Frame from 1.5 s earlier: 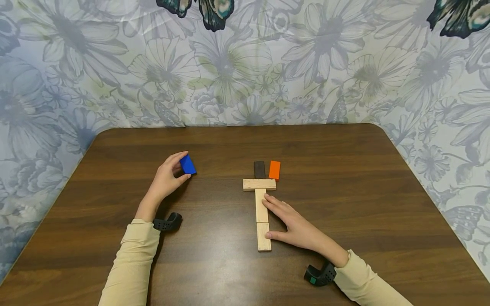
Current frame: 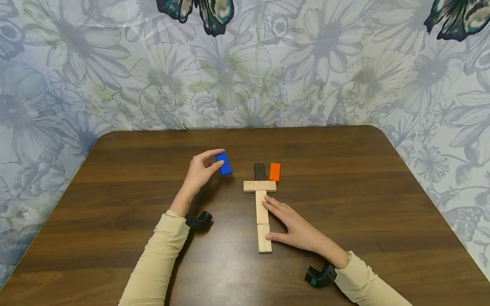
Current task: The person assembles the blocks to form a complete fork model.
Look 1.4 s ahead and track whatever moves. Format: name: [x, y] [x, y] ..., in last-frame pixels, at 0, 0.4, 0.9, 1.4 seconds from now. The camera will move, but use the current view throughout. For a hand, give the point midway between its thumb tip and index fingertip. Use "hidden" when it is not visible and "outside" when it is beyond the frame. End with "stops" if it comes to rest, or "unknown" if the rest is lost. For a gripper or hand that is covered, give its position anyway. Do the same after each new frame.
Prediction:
blue rectangular block: [224, 163] [238, 164] [242, 171] [242, 172]
left hand: [217, 156] [232, 157] [236, 163] [237, 166]

